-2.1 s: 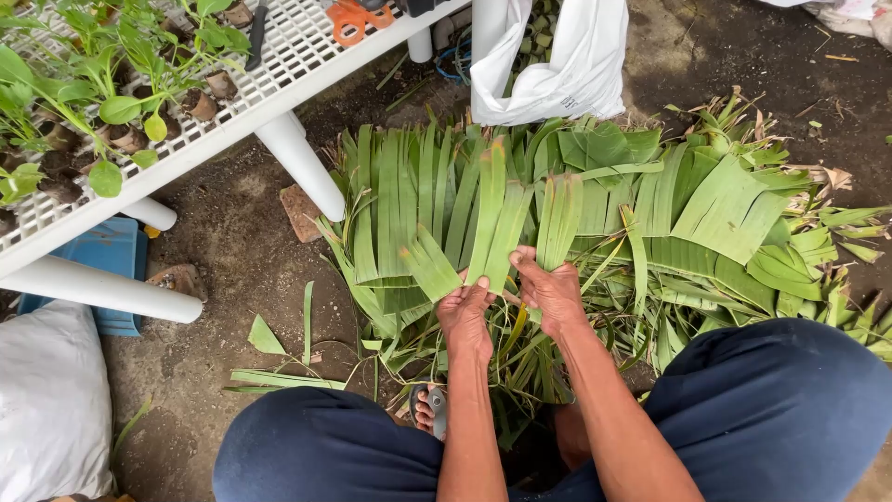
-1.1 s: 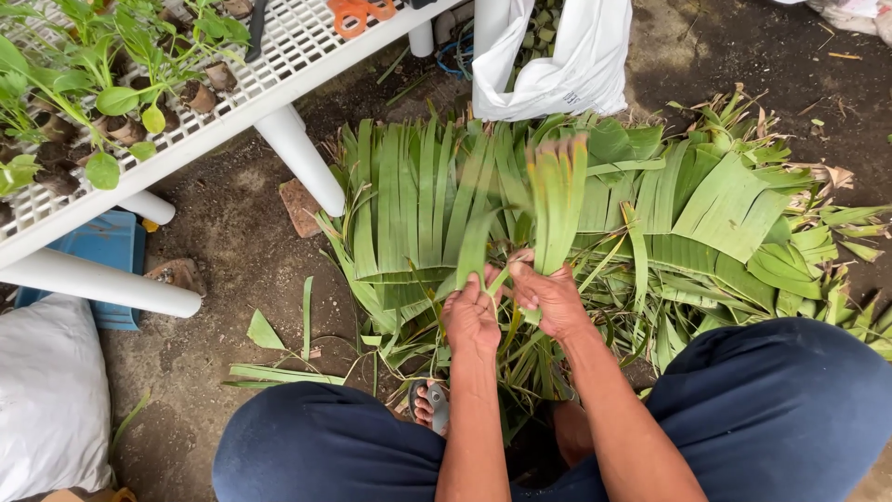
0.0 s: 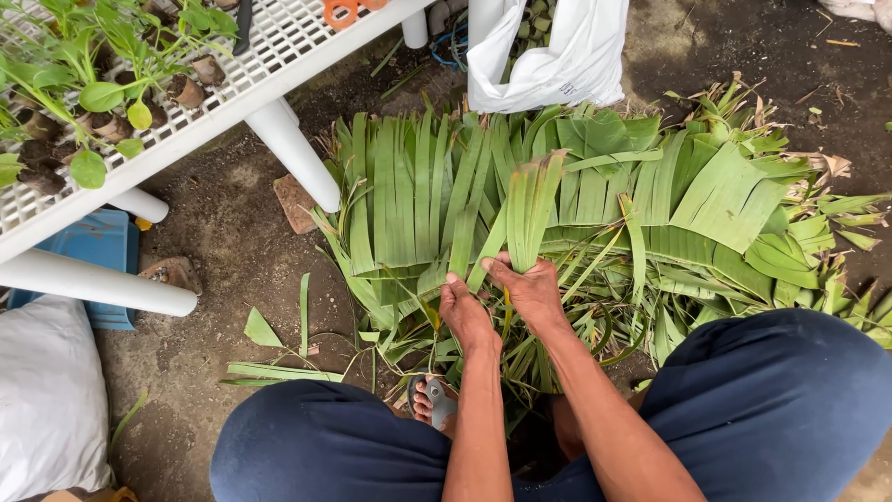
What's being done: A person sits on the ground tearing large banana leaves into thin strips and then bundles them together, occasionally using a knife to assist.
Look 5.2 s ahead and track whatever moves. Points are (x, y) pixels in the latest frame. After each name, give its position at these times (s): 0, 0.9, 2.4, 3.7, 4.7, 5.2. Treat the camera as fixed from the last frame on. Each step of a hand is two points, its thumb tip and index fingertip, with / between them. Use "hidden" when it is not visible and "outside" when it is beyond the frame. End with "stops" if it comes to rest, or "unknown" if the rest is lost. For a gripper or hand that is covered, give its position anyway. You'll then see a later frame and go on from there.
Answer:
bundle of banana leaf strips: (530, 213) (621, 187) (519, 206) (629, 164) (660, 172) hidden
yellow-edged banana leaf piece: (467, 251) (462, 229) (473, 223) (456, 255) (432, 260) (431, 262)
left hand: (449, 275)/(471, 284) (448, 272)/(473, 288) (466, 267)/(472, 282) (454, 268)/(460, 271) (437, 283)/(461, 284) (430, 272)/(450, 287)
right hand: (490, 267)/(498, 265) (566, 225)/(570, 225) (487, 264)/(489, 261) (613, 181)/(607, 182) (573, 184)/(590, 197) unknown

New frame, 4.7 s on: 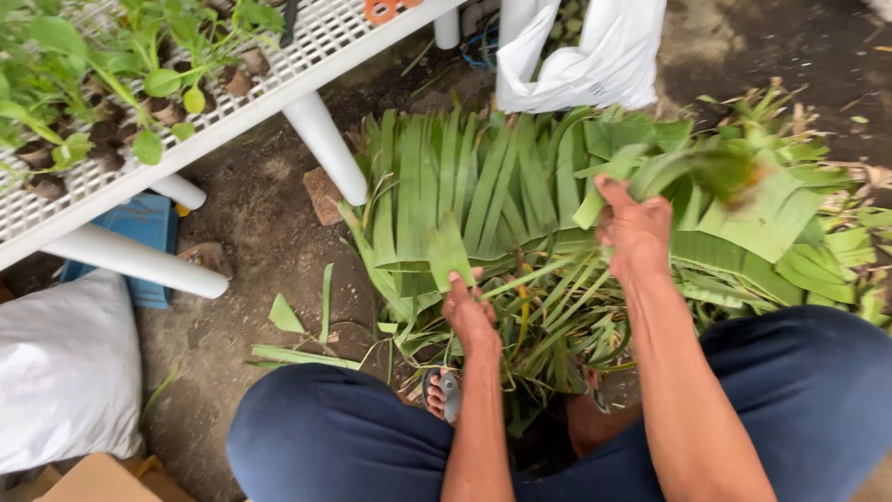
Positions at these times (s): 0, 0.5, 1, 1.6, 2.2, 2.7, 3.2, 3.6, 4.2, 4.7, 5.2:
bundle of banana leaf strips: (676, 173) hidden hidden (608, 229) (601, 216) (572, 228) (547, 266) (573, 235) (622, 225) (594, 220) (562, 212)
yellow-edged banana leaf piece: (449, 255) (448, 257) (472, 223) (492, 208) (526, 234) (460, 260) (452, 254) (486, 232) (423, 251) (469, 235) (507, 251)
left hand: (453, 277)/(477, 280) (447, 266)/(465, 282) (479, 243)/(454, 244) (483, 264)/(480, 273) (509, 279)/(510, 275) (467, 277)/(480, 283) (440, 284)/(477, 301) (470, 279)/(488, 284) (492, 283)/(510, 282) (516, 280)/(526, 279) (497, 276)/(502, 279)

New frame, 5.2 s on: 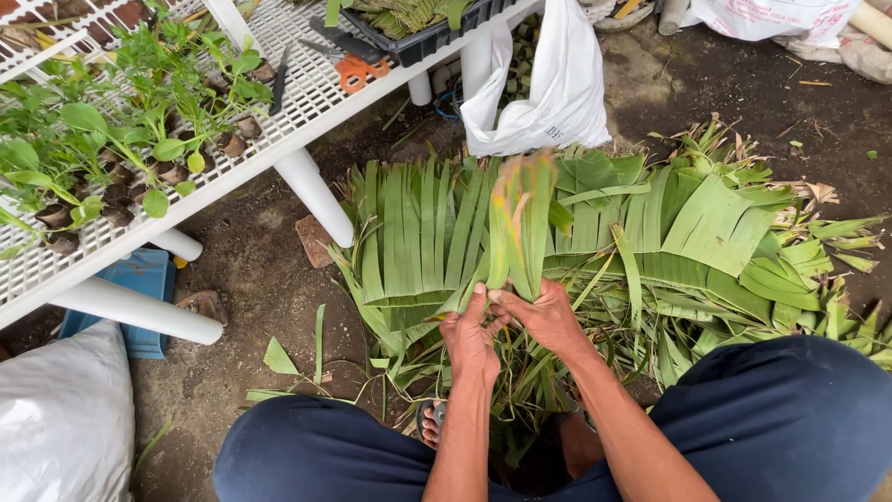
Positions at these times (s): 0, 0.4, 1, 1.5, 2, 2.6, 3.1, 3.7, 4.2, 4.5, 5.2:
bundle of banana leaf strips: (531, 226) (555, 235) (563, 253) (554, 248) (547, 241) (584, 238) (539, 243) (609, 244) (586, 231) (556, 233) (575, 224)
yellow-edged banana leaf piece: (488, 265) (435, 285) (430, 290) (426, 285) (440, 291) (434, 257) (436, 245) (434, 242) (459, 238) (473, 238) (479, 240)
left hand: (481, 289)/(486, 293) (475, 285)/(487, 293) (452, 291)/(468, 302) (446, 292)/(466, 302) (465, 288)/(481, 292) (492, 289)/(503, 290) (487, 291)/(497, 293) (469, 294)/(492, 306) (488, 294)/(498, 291) (492, 300)/(500, 294) (496, 298)/(496, 310)
right hand: (493, 295)/(493, 292) (512, 277)/(516, 280) (534, 261)/(526, 266) (514, 274)/(507, 298) (501, 282)/(505, 282) (550, 255)/(543, 260) (510, 281)/(511, 287) (563, 243)/(565, 247) (538, 282)/(539, 266) (521, 275)/(522, 284) (526, 272)/(528, 271)

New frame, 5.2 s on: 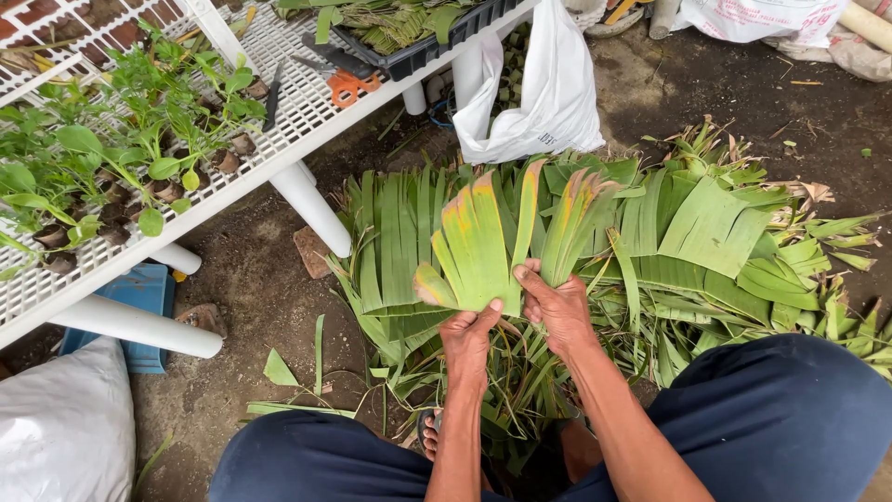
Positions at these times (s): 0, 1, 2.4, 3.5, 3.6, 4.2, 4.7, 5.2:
bundle of banana leaf strips: (569, 230) (642, 219) (546, 238) (704, 239) (658, 227) (599, 232) (562, 243) (566, 240)
yellow-edged banana leaf piece: (474, 248) (416, 249) (482, 256) (415, 271) (409, 269) (460, 264) (469, 276) (476, 267)
left hand: (492, 305)/(492, 317) (455, 291)/(454, 285) (495, 309)/(489, 299) (452, 297)/(456, 293) (452, 293)/(454, 289) (486, 307)/(491, 307) (507, 307)/(504, 299) (521, 318)/(515, 293)
right hand: (521, 279)/(524, 278) (600, 265)/(602, 298) (510, 301)/(521, 309) (636, 223)/(635, 228) (579, 248)/(577, 258) (537, 253)/(535, 261) (501, 285)/(514, 289) (512, 280)/(517, 279)

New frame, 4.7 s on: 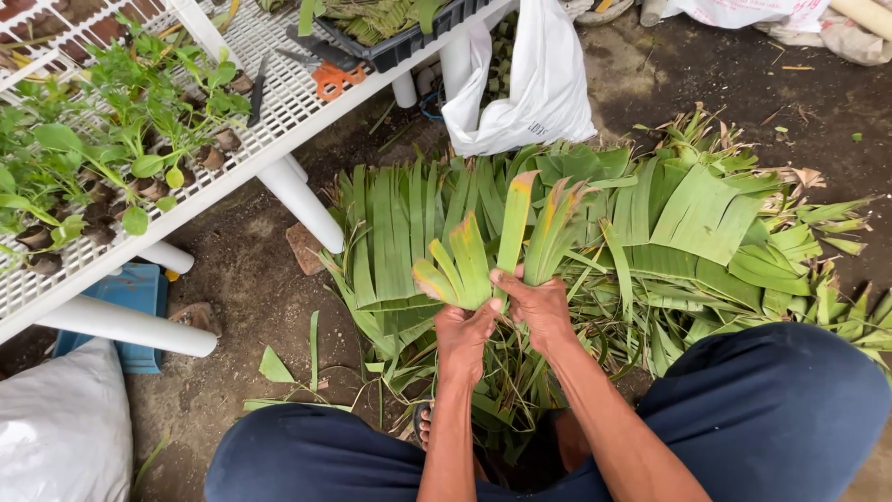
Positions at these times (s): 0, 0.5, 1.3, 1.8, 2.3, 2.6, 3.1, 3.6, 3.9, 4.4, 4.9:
bundle of banana leaf strips: (552, 233) (556, 229) (642, 242) (541, 225) (560, 223) (545, 220) (541, 224) (503, 242) (532, 227) (559, 228) (541, 236)
yellow-edged banana leaf piece: (460, 268) (467, 259) (476, 267) (482, 257) (480, 264) (475, 272) (472, 282) (451, 279) (456, 275) (452, 275) (447, 258)
left hand: (499, 298)/(495, 290) (513, 309)/(507, 285) (517, 317)/(519, 299) (494, 306)/(491, 298) (484, 291)/(477, 281) (483, 289)/(473, 279) (479, 293)/(467, 286) (461, 286)/(452, 283) (472, 288)/(461, 289) (472, 285)/(484, 294) (461, 283)/(477, 283)
right hand: (492, 277)/(505, 281) (503, 271)/(508, 270) (611, 221)/(595, 234) (500, 280)/(512, 281) (510, 274)/(517, 273) (498, 279)/(505, 265) (500, 280)/(507, 274) (483, 304)/(486, 296) (488, 293)/(493, 287) (500, 272)/(508, 268) (490, 281)/(499, 280)

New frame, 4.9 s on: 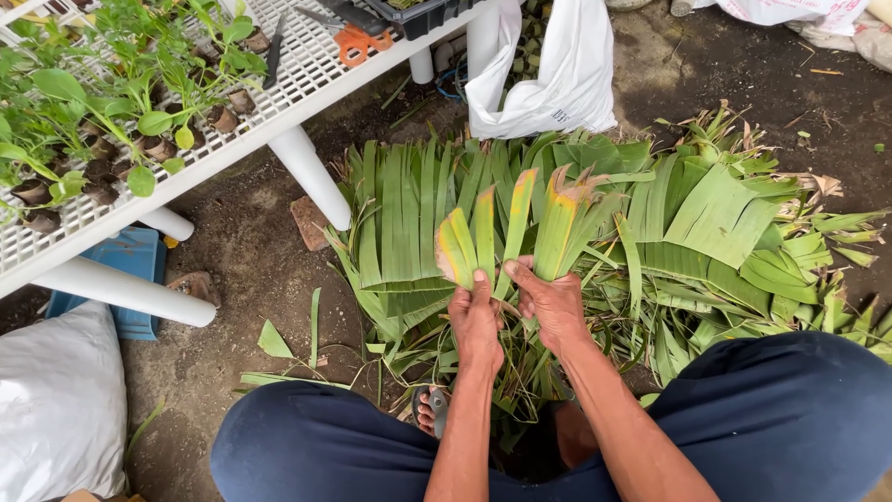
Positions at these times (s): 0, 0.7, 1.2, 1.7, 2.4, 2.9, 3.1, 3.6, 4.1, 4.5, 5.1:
bundle of banana leaf strips: (564, 227) (620, 217) (569, 217) (569, 221) (601, 219) (650, 199) (616, 215) (588, 210) (610, 210) (545, 260) (542, 199)
yellow-edged banana leaf piece: (466, 244) (465, 241) (483, 242) (490, 245) (485, 259) (477, 261) (484, 262) (493, 261) (445, 246) (455, 251) (467, 258)
left hand: (479, 270)/(495, 272) (495, 276)/(514, 283) (509, 278)/(521, 285) (519, 278)/(533, 287) (538, 286)/(538, 283) (523, 292)/(524, 307) (524, 290)/(530, 315) (520, 304)/(529, 324) (475, 284)/(485, 306) (481, 288)/(491, 308) (504, 287)/(519, 301)
right hand: (508, 270)/(516, 270) (565, 238)/(570, 236) (541, 251)/(530, 252) (521, 266)/(527, 261) (551, 249)/(556, 261) (586, 219)/(601, 226) (552, 256)/(562, 248) (532, 268)/(540, 269) (575, 240)/(567, 257) (543, 320)/(557, 300) (513, 246)/(535, 250)

